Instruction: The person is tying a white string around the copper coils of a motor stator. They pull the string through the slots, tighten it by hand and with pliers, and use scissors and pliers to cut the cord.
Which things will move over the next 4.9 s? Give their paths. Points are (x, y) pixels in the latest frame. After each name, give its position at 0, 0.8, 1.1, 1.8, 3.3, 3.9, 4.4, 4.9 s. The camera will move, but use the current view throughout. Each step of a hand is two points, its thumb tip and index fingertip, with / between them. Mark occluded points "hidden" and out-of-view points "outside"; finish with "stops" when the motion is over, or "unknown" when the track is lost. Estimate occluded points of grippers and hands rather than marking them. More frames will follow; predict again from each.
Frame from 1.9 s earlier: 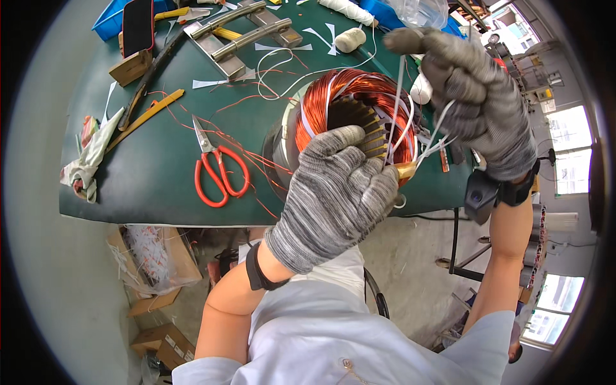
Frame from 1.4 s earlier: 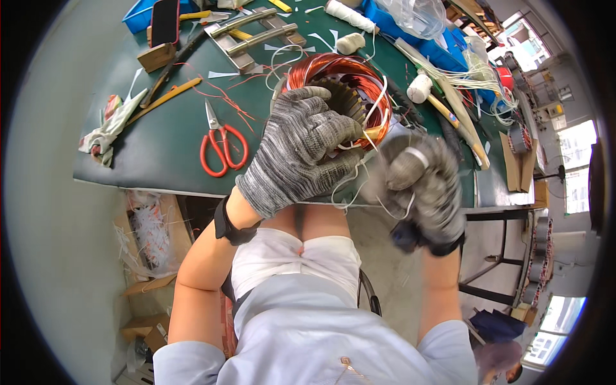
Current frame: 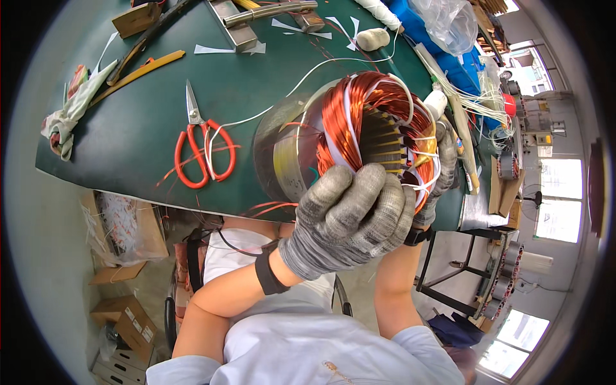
motor stator with copper coils: (356, 140) (366, 133) (366, 133) (369, 134) (365, 121) (368, 122) (367, 128) (365, 134)
white binding string: (425, 173) (327, 209) (320, 204) (329, 197) (405, 183) (413, 183) (420, 226) (363, 223)
left hand: (389, 207)/(402, 194) outside (366, 299)/(374, 283) (354, 168)/(364, 163) (352, 178)/(373, 161) (363, 187)/(380, 164) (372, 189)/(383, 168) (367, 178)/(377, 166)
right hand: (446, 139)/(433, 134) (355, 225)/(343, 214) (342, 225)/(339, 214) (337, 255)/(346, 241) (367, 195)/(406, 170) (376, 193)/(411, 157) (416, 260)/(415, 244) (398, 208)/(420, 198)

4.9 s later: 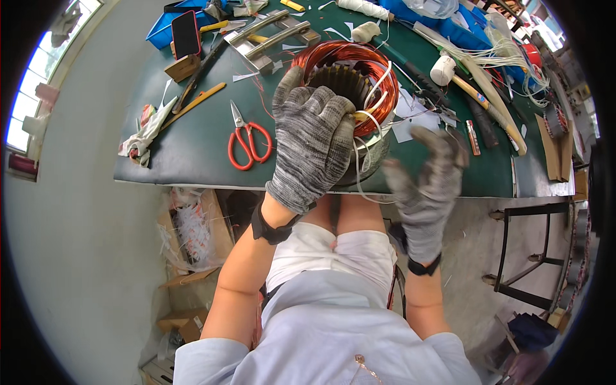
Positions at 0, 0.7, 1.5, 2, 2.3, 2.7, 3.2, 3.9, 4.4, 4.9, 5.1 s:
motor stator with copper coils: (343, 94) (345, 86) (356, 89) (369, 100) (366, 97) (355, 92) (353, 94) (337, 90) (344, 96) stops
white binding string: (360, 164) (375, 133) (359, 177) (392, 195) (356, 187) (373, 142) (363, 161) (400, 202) (401, 114) (398, 123) (370, 70)
left hand: (351, 124)/(353, 112) (358, 140)/(354, 115) (344, 140)/(344, 116) (334, 129)/(337, 106) (335, 130)/(340, 100) (339, 133)/(345, 59) (348, 133)/(343, 99) (378, 142)/(363, 112) (385, 146)/(371, 132) (375, 146)/(367, 141) (381, 149)/(371, 137)
right hand: (402, 153)/(418, 137) (404, 152)/(378, 152) (382, 182)/(368, 166) (413, 286)/(409, 279) (410, 183)/(423, 170) (396, 114)/(409, 86) (397, 154)/(402, 134) (497, 246)/(498, 238) (445, 118)/(441, 126) (433, 121)/(421, 145) (387, 58)/(383, 45)

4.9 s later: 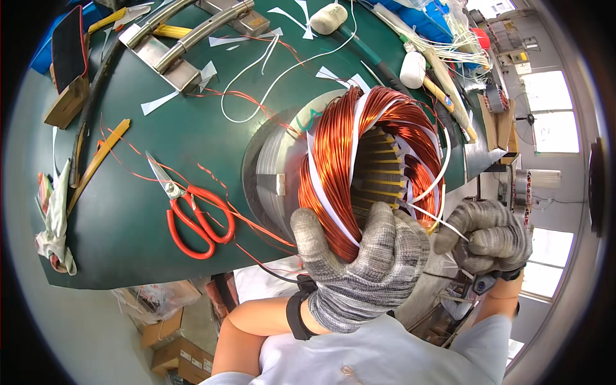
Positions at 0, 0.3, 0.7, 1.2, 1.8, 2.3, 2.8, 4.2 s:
motor stator with copper coils: (358, 168) (358, 162) (371, 156) (370, 157) (380, 165) (378, 168) (377, 156) (386, 169)
white binding string: (441, 222) (450, 190) (419, 179) (459, 226) (375, 252) (420, 255) (385, 262) (343, 239)
left hand: (392, 220)/(390, 223) (394, 218)/(392, 216) (391, 230)/(395, 207) (384, 230)/(397, 193) (354, 219)/(393, 185) (352, 214)/(376, 176) (354, 212)/(385, 175) (362, 206)/(368, 200)
right hand: (478, 230)/(449, 231) (463, 157)/(440, 109) (434, 189)/(427, 169) (496, 186)/(446, 138) (401, 240)/(378, 232) (443, 181)/(480, 181) (408, 227)/(384, 227) (327, 278)/(309, 253)

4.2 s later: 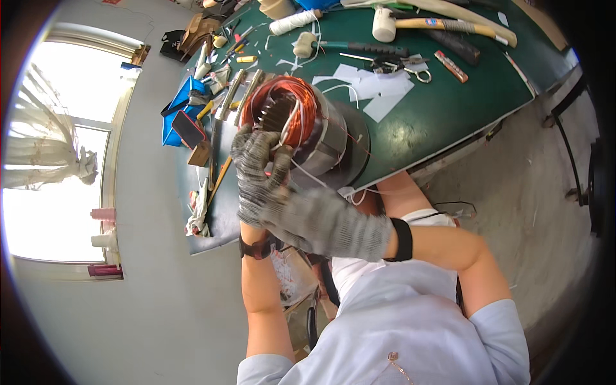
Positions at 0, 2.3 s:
white binding string: (313, 177) (404, 116)
right hand: (303, 206)/(277, 184) (456, 129)/(440, 112)

